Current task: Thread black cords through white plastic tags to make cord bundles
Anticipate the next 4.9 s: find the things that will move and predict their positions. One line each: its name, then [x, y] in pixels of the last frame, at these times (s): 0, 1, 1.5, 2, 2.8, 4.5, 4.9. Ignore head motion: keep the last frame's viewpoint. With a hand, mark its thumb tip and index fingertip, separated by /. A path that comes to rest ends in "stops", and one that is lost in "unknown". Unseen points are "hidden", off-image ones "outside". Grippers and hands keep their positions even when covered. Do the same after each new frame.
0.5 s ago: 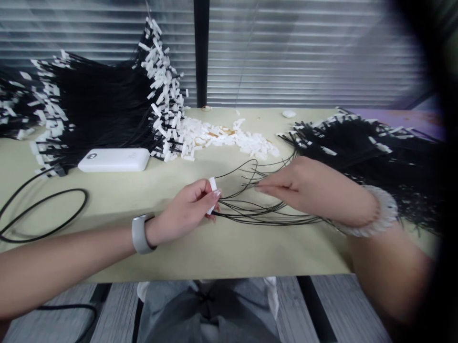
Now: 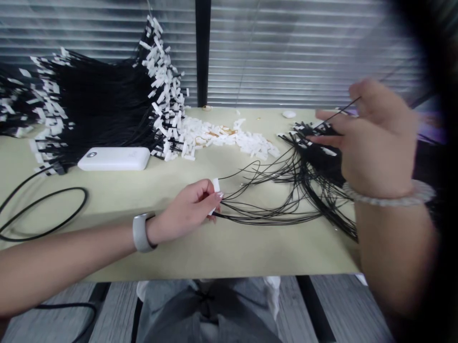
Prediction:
white plastic tag: [216, 185] [220, 193] [220, 195] [221, 197] [221, 198] [213, 183] [215, 186]
small bundle of thin black cords: [261, 205] [251, 213] [251, 215] [252, 215] [249, 218] [262, 202] [261, 202]
left hand: [224, 194]/[217, 204] [226, 201]/[218, 210] [226, 203]/[220, 212] [226, 206]/[220, 215] [226, 208]/[220, 217] [222, 191]/[219, 202] [223, 193]/[218, 205]
right hand: [349, 115]/[349, 87] [244, 185]/[253, 196] [241, 187]/[259, 202] [241, 187]/[260, 202] [236, 189]/[245, 202] [286, 157]/[282, 157] [321, 133]/[330, 99]

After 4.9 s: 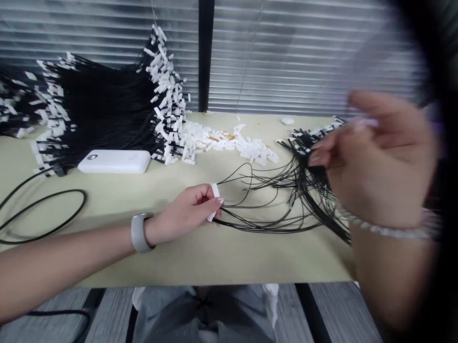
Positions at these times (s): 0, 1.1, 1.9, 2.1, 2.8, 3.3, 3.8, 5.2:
white plastic tag: [215, 191] [220, 198] [221, 201] [221, 204] [213, 189] [216, 189] [216, 191] [212, 184]
small bundle of thin black cords: [261, 208] [251, 227] [250, 229] [250, 231] [238, 220] [247, 224] [261, 212] [261, 206]
left hand: [223, 198]/[218, 210] [228, 210]/[221, 217] [229, 212]/[221, 220] [229, 214]/[221, 222] [222, 196]/[221, 207] [224, 197]/[221, 209] [223, 199]/[219, 210] [220, 192]/[218, 201]
right hand: [319, 142]/[328, 110] [241, 200]/[239, 201] [240, 202]/[241, 208] [240, 200]/[237, 204] [235, 215]/[252, 221] [243, 204]/[250, 208] [333, 142]/[327, 109] unknown

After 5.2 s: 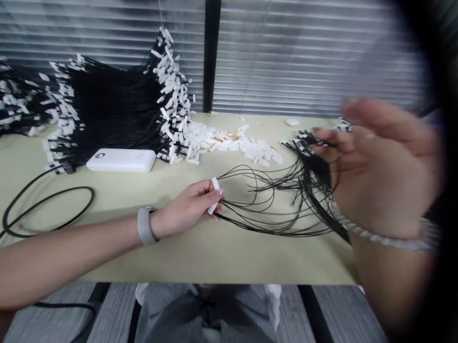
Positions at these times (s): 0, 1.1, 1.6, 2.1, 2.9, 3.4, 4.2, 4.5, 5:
white plastic tag: [215, 184] [215, 184] [218, 187] [220, 193] [224, 200] [224, 202] [218, 189] [211, 181] [213, 183]
small bundle of thin black cords: [265, 206] [251, 211] [265, 208] [265, 212] [255, 228] [255, 230] [240, 218] [245, 206] [248, 196]
left hand: [224, 192]/[222, 201] [224, 192]/[222, 201] [224, 195]/[224, 205] [229, 202]/[223, 213] [233, 211]/[224, 219] [231, 212]/[223, 221] [226, 196]/[224, 207] [221, 188]/[221, 196] [221, 190]/[222, 200]

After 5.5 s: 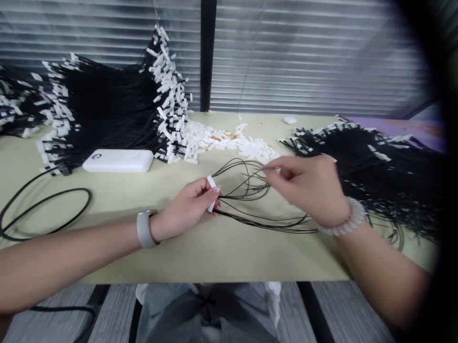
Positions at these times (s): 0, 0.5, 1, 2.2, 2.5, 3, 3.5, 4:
white plastic tag: [211, 181] [216, 187] [217, 186] [222, 196] [223, 201] [215, 182] [215, 182] [219, 189]
small bundle of thin black cords: [256, 202] [263, 206] [259, 214] [253, 228] [254, 232] [236, 211] [262, 205] [260, 212]
left hand: [221, 189]/[221, 197] [224, 195]/[224, 204] [223, 194]/[225, 204] [227, 204]/[223, 214] [228, 211]/[221, 221] [221, 189]/[221, 201] [221, 191]/[222, 201] [225, 197]/[224, 208]
right hand: [271, 171]/[267, 171] [318, 136]/[321, 112] [250, 187]/[248, 189] [245, 197]/[244, 197] [244, 202]/[240, 201] [239, 215]/[251, 216] unknown

